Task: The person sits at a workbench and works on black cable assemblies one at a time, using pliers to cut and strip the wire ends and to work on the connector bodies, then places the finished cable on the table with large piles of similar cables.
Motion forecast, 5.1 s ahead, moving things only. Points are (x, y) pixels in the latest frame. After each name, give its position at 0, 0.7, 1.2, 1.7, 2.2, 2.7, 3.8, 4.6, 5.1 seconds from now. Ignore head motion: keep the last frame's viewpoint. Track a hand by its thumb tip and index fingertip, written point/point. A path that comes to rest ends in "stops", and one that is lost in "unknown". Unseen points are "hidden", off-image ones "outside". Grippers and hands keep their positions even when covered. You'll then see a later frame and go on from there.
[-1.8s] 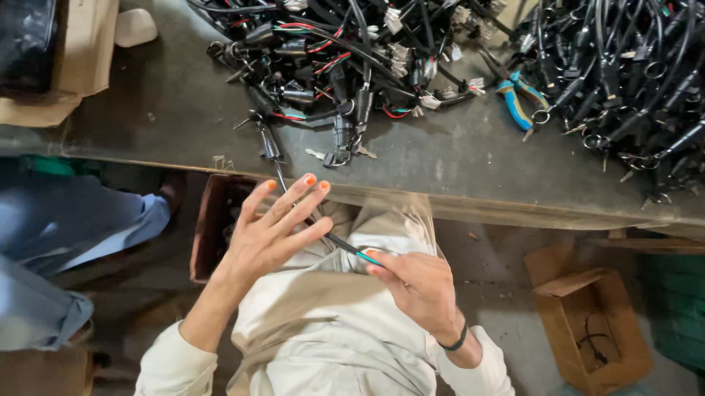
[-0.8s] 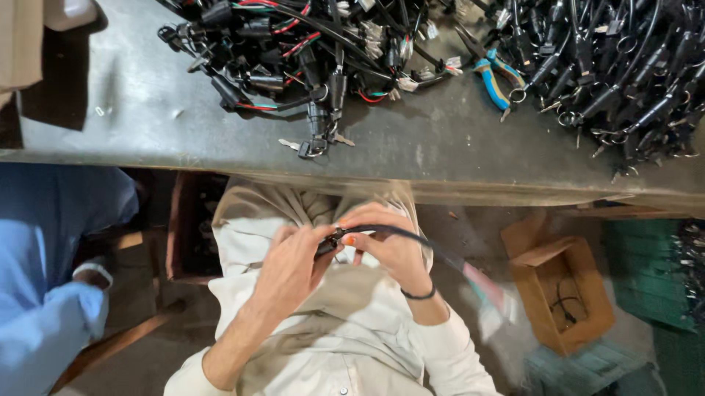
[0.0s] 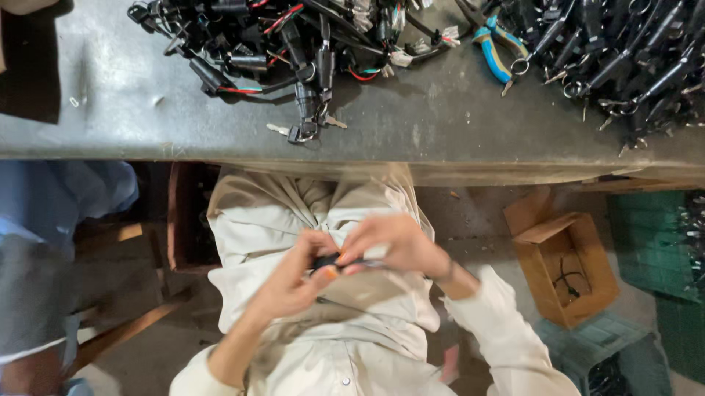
blue and yellow pliers: (489, 37) (489, 37) (496, 48) (483, 88) (345, 249) (324, 221) (340, 221) (362, 225) (352, 225)
black key switch cable: (374, 265) (382, 217) (354, 132) (327, 146) (333, 146) (319, 170) (331, 147) (378, 210) (341, 159)
left hand: (339, 263)/(336, 243) (341, 244)/(338, 209) (311, 237)/(284, 206) (299, 217)/(276, 189) (297, 215)/(288, 189) (278, 229)/(272, 205) (309, 213)/(289, 191) (333, 264)/(321, 235) (323, 222)/(301, 205)
right hand: (348, 271)/(339, 255) (356, 236)/(351, 227) (483, 69)/(504, 65) (477, 101)/(493, 103) (358, 281)/(347, 236) (356, 236)/(343, 218) (342, 230)/(344, 210) (353, 217)/(359, 212) (355, 237)/(354, 212)

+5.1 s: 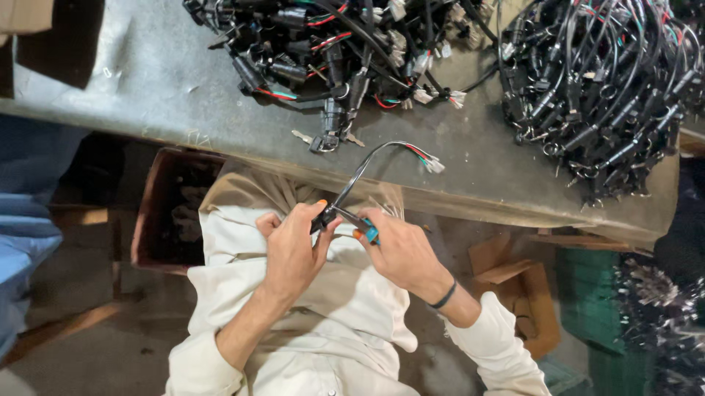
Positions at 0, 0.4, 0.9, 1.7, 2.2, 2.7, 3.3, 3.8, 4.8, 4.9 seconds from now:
blue and yellow pliers: (365, 228) (411, 180) (464, 126) stops
black key switch cable: hidden hidden hidden outside (396, 42) (392, 93) (413, 85) hidden hidden hidden
black key switch cable: hidden hidden hidden outside (358, 32) (356, 40) (364, 56) (364, 56) (277, 171) (275, 167)
left hand: (335, 223)/(320, 205) (534, 134)/(562, 36) (374, 50)/outside (402, 30)/(399, 2) (385, 90)/(391, 49) (389, 154)/(395, 110) (369, 155)/(372, 95) (355, 92)/(370, 85) (275, 187)/(295, 197) (262, 171)/(284, 181)
right hand: (361, 241)/(364, 218) (446, 159)/(474, 124) (449, 141)/(481, 113) (456, 144)/(482, 116) (459, 149)/(490, 120) (383, 183)/(397, 164) (430, 192)/(449, 185) (648, 101)/outside (301, 265)/(297, 272) (299, 272)/(301, 278)

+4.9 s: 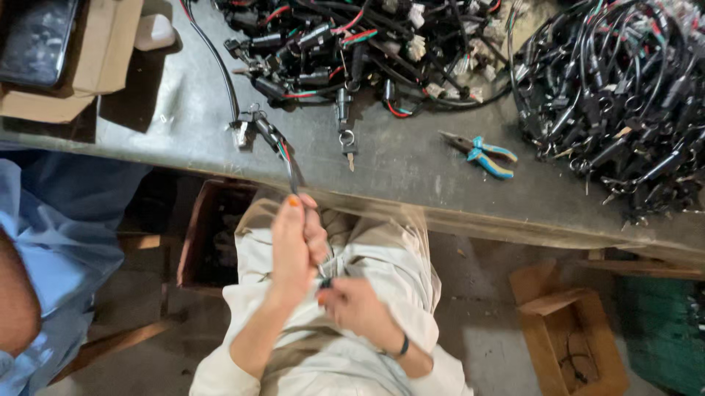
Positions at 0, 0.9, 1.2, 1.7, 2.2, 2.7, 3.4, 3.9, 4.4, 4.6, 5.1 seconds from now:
blue and yellow pliers: (479, 152) (479, 152) (479, 152) (479, 152) (479, 152) (479, 152) (479, 152) (479, 152) (484, 160) (438, 222) (370, 255)
black key switch cable: (295, 192) (336, 215) (366, 226) (426, 279) (439, 290) (426, 283) (453, 284) (439, 249) (413, 189) (399, 185) (398, 205)
left hand: (284, 196)/(303, 205) (366, 265)/(380, 253) (311, 202)/(326, 171) (368, 269)/(362, 248) (366, 275)/(368, 270) (367, 281)/(364, 262) (375, 280)/(390, 267) (390, 223)/(392, 208) (370, 224)/(360, 198) (354, 221)/(358, 199) (347, 253)/(343, 236)
right hand: (321, 293)/(324, 298) (379, 291)/(404, 310) (435, 301)/(459, 314) (382, 269)/(377, 260) (387, 280)/(382, 266) (375, 288)/(373, 271) (378, 287)/(377, 275) (374, 258)/(372, 246) (478, 175)/(494, 174) (428, 229)/(436, 214) (376, 274)/(376, 241)

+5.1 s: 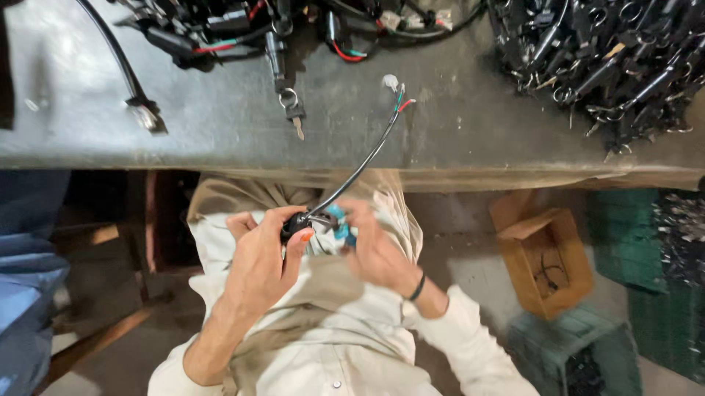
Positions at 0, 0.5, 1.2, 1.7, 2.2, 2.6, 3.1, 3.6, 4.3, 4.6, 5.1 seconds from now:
blue and yellow pliers: (338, 224) (341, 226) (345, 243) (343, 247) (354, 246) (356, 247) (372, 227) (452, 85) (454, 78) stops
black key switch cable: (358, 174) (365, 184) (349, 182) (352, 167) (381, 201) (380, 205) (352, 151) hidden hidden hidden hidden
black key switch cable: hidden hidden hidden hidden hidden hidden hidden hidden (195, 50) (363, 163) (271, 186)
left hand: (309, 233)/(302, 214) (312, 249)/(302, 228) (317, 246)/(301, 225) (314, 238)/(299, 217) (330, 269)/(318, 243) (333, 276)/(319, 249) (326, 221)/(307, 198) (314, 99)/(338, 59) (150, 104)/(155, 83) (358, 247)/(360, 235) (303, 213)/(316, 193)
right hand: (348, 243)/(343, 209) (345, 228)/(350, 218) (338, 250)/(333, 227) (336, 256)/(336, 233) (343, 244)/(343, 227) (344, 242)/(344, 238) (370, 229)/(373, 210) (431, 105)/(468, 73) (427, 117)/(457, 91) (363, 211)/(352, 205) (357, 247)/(349, 233)

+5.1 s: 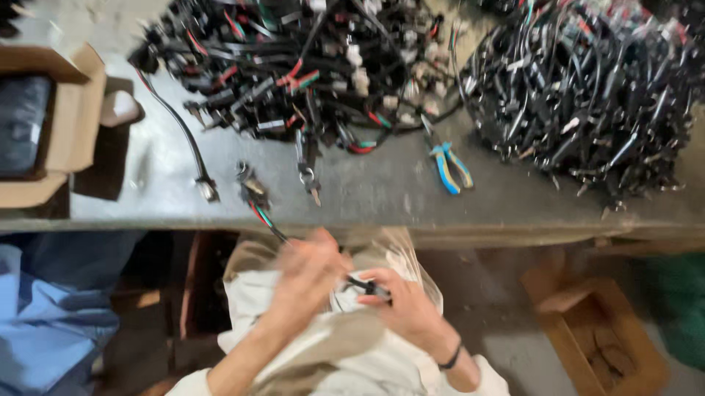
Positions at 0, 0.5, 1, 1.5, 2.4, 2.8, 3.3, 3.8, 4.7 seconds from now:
blue and yellow pliers: (443, 156) (443, 156) (443, 156) (443, 156) (443, 156) (443, 156) (443, 156) (452, 165) (354, 290)
black key switch cable: (295, 246) (304, 254) (373, 263) (425, 278) (400, 335) (355, 269) (396, 274) (353, 207) (373, 256)
left hand: (322, 270)/(333, 251) (335, 293)/(346, 286) (312, 258)/(299, 238) (342, 326)/(351, 315) (354, 338)/(346, 317) (341, 297)/(356, 274) (342, 306)/(346, 268) (317, 290)/(301, 265) (327, 311)/(320, 291)
right hand: (371, 303)/(364, 289) (361, 325)/(374, 328) (455, 302)/(477, 297) (369, 302)/(371, 293) (358, 344)/(357, 328) (351, 307)/(344, 298) (358, 294)/(353, 286) (448, 181)/(462, 178) (357, 292)/(358, 282)

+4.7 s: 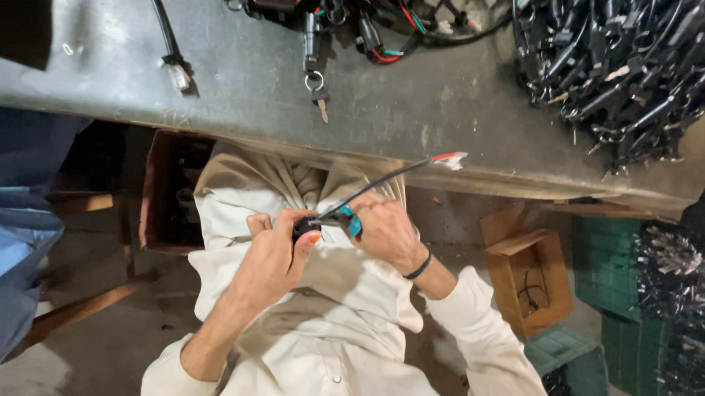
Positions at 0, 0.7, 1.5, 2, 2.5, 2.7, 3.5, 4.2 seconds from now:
blue and yellow pliers: (344, 218) (343, 233) (357, 231) (411, 211) (486, 92) (487, 91) (494, 89) (494, 89)
black key switch cable: (160, 15) (160, 15) (160, 15) (160, 15) (160, 15) (160, 15) (237, 153) (276, 166)
black key switch cable: (372, 185) (359, 158) (388, 196) (378, 128) hidden hidden hidden hidden
left hand: (315, 237)/(309, 215) (316, 221)/(306, 199) (326, 255)/(319, 231) (354, 186)/(339, 161) (417, 96)/(440, 58) outside (264, 178)/(269, 178) (316, 225)/(342, 209)
right hand: (345, 220)/(349, 210) (340, 244)/(340, 224) (346, 226)/(353, 225) (409, 212)/(403, 191) (458, 114)/(493, 88) (460, 111)/(493, 89) (285, 234)/(295, 232) (332, 253)/(348, 258)

